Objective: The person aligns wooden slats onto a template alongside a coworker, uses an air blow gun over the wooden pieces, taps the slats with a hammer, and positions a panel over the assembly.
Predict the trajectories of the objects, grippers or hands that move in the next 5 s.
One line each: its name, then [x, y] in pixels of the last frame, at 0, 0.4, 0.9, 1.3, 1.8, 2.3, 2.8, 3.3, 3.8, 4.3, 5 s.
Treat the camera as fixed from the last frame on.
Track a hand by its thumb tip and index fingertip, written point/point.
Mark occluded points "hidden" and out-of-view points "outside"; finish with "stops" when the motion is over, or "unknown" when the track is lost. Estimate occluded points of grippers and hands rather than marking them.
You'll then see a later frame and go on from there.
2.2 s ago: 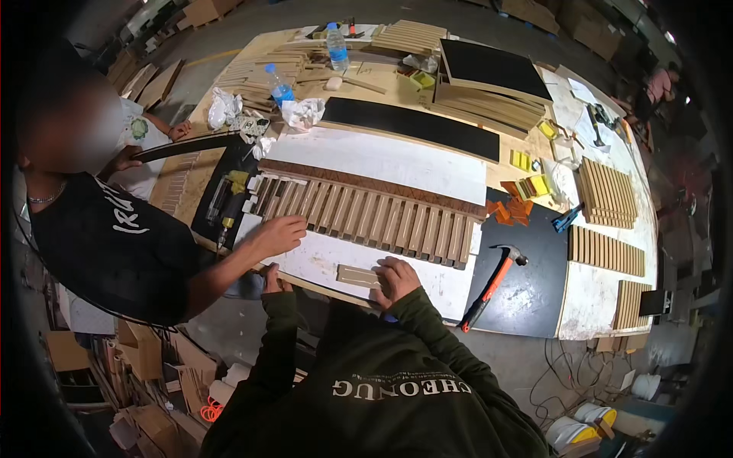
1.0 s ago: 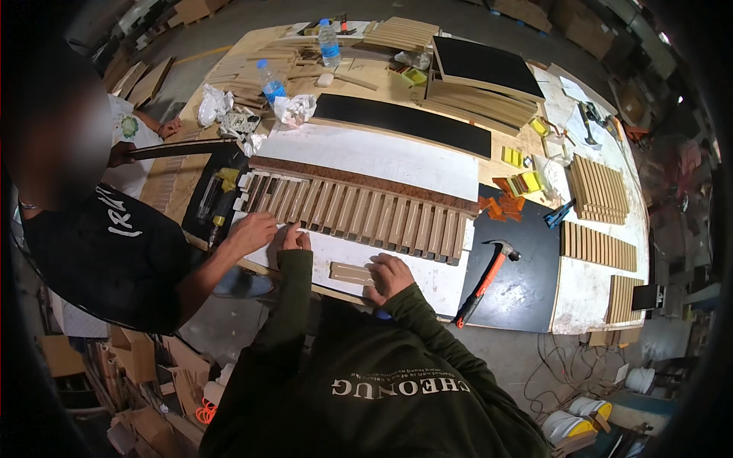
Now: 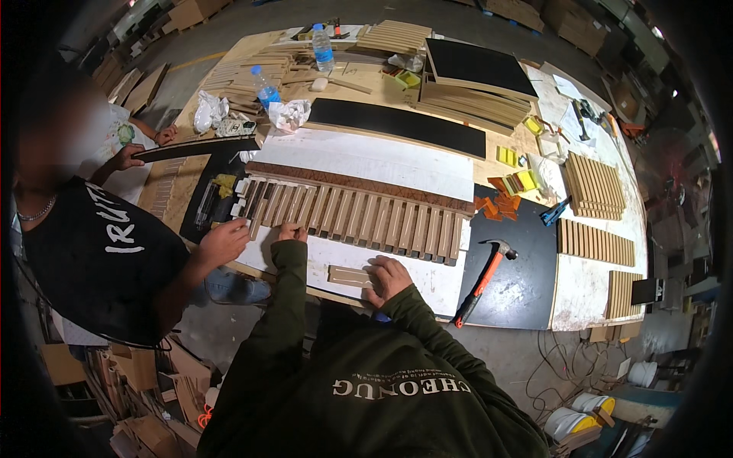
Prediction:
left hand: [303, 228]/[297, 226] [302, 231]/[295, 228] [315, 229]/[307, 226] [313, 236]/[304, 233] [327, 230]/[319, 226] [323, 238]/[315, 233] [334, 233]/[326, 231] [348, 234]/[338, 227] [347, 237]/[335, 233] [360, 236]/[348, 233] [371, 239]/[361, 237]
right hand: [371, 290]/[371, 268] [372, 290]/[371, 268] [372, 289]/[371, 268] [371, 290]/[371, 268] [371, 290]/[370, 268] [374, 291]/[373, 270] [392, 299]/[394, 277] stops

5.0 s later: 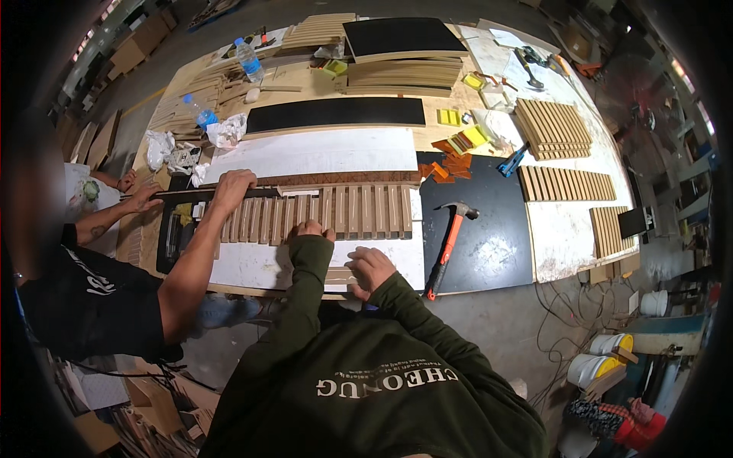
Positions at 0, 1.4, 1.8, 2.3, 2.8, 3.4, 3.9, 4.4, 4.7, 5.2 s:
small bunch of wooden slats: [338, 276] [354, 278] [349, 280] [359, 284] [347, 285] stops
left hand: [327, 231]/[317, 232] [347, 229]/[333, 234] [339, 241]/[325, 242] [348, 236]/[337, 236] [361, 234]/[350, 234] [362, 244]/[348, 244] [371, 231]/[358, 234] [372, 242]/[358, 243] [387, 235]/[373, 234] [384, 231]/[370, 233]
right hand: [357, 285]/[353, 264] [365, 285]/[364, 265] [366, 287]/[362, 265] [371, 293]/[364, 268] [399, 279]/[394, 252] [412, 270]/[410, 248] [412, 269]/[409, 249] [416, 264]/[414, 244] stops

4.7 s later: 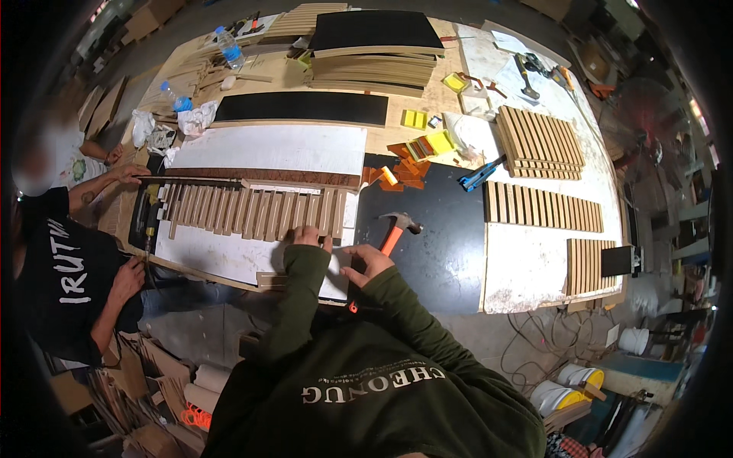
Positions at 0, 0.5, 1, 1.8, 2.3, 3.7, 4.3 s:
left hand: [325, 237]/[312, 234] [325, 232]/[311, 232] [324, 247]/[311, 247] [338, 239]/[323, 239] [325, 263]/[309, 257] [287, 317]/[280, 326] [293, 317]/[284, 329]
right hand: [344, 271]/[348, 250] [346, 275]/[350, 254] [349, 276]/[353, 256] [353, 278]/[358, 258] [351, 275]/[356, 255] [403, 222]/[406, 214] [401, 221]/[403, 217]

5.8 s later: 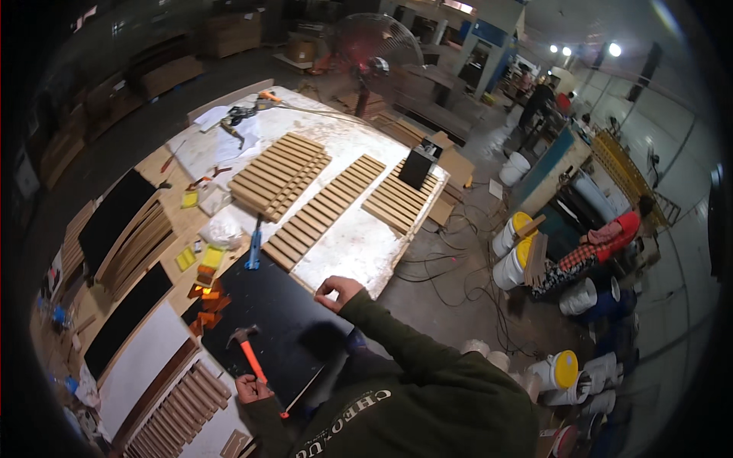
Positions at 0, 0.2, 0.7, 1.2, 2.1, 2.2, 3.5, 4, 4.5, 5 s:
orange air blow gun: [269, 96] [269, 96] [269, 96] [270, 100] [289, 112] [287, 114] [405, 84] [430, 121] [124, 332] [184, 330]
left hand: [257, 375]/[252, 376] [303, 310]/[296, 306] [360, 239]/[359, 239] [358, 229]/[358, 228] [361, 236]/[360, 235] [360, 235]/[359, 235] [365, 234]/[363, 236] [371, 289]/[368, 289] [329, 416]/[327, 416] [180, 333]/[179, 338]
right hand: [318, 298]/[323, 293] [346, 216]/[351, 214] [343, 135]/[344, 129] [332, 126]/[337, 125] [336, 138]/[337, 138] [321, 137]/[325, 134] [428, 79]/[427, 76] [487, 137]/[479, 127] [180, 335]/[175, 312] [227, 331]/[219, 313]

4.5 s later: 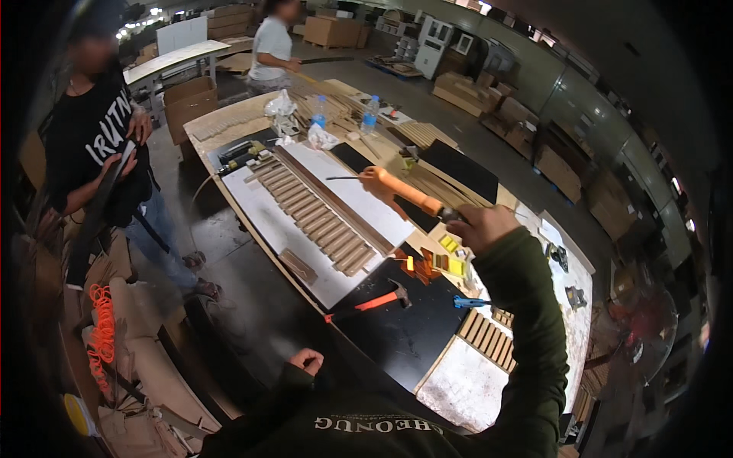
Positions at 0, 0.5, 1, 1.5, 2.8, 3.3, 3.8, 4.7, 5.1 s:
orange air blow gun: [395, 187] [399, 242] [399, 266] [397, 265] [405, 302] [394, 308] [405, 330] [427, 339] [427, 338]
left hand: [323, 357]/[323, 356] [405, 237]/[394, 237] [398, 262]/[395, 265] [395, 262]/[389, 266] [402, 294]/[402, 296] [393, 292]/[397, 296] [405, 322]/[411, 328] [319, 361]/[321, 358] [320, 353]/[321, 351]
right hand: [453, 229]/[463, 227] [425, 275]/[436, 269] [418, 293]/[425, 293] [413, 292]/[417, 293] [428, 338]/[433, 326] [408, 342]/[414, 333] [420, 363]/[428, 354] [403, 348]/[412, 336] [380, 341]/[380, 332]

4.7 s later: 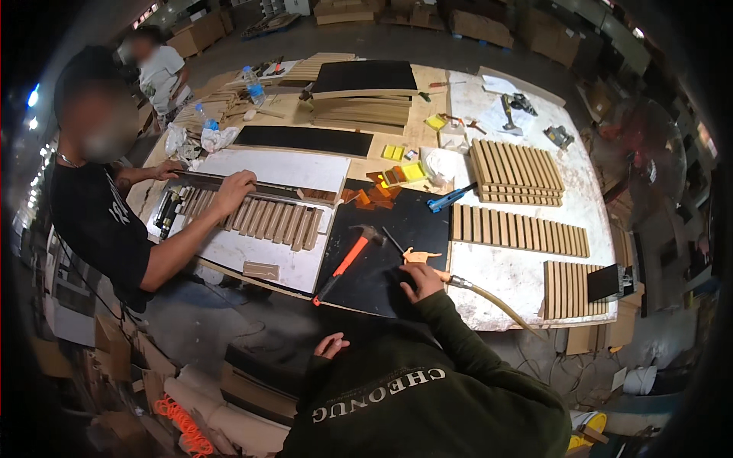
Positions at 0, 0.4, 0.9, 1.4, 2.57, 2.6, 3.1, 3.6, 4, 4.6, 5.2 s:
left hand: [338, 341]/[342, 334] [336, 333]/[338, 329] [339, 330]/[338, 323] [289, 306]/[292, 311] [279, 305]/[280, 305] [279, 305]/[280, 305] [282, 309]/[284, 308] [279, 309]/[281, 307] [282, 280]/[305, 283] [305, 262]/[323, 252] [267, 314]/[265, 306]
right hand: [405, 284]/[405, 268] [379, 291]/[374, 281] [382, 285]/[379, 277] [388, 281]/[389, 277] [389, 278]/[392, 280] [389, 278]/[391, 280] [367, 262]/[366, 263] [374, 267]/[373, 270] [372, 266]/[373, 270] [363, 272]/[362, 272] [361, 250]/[361, 250]

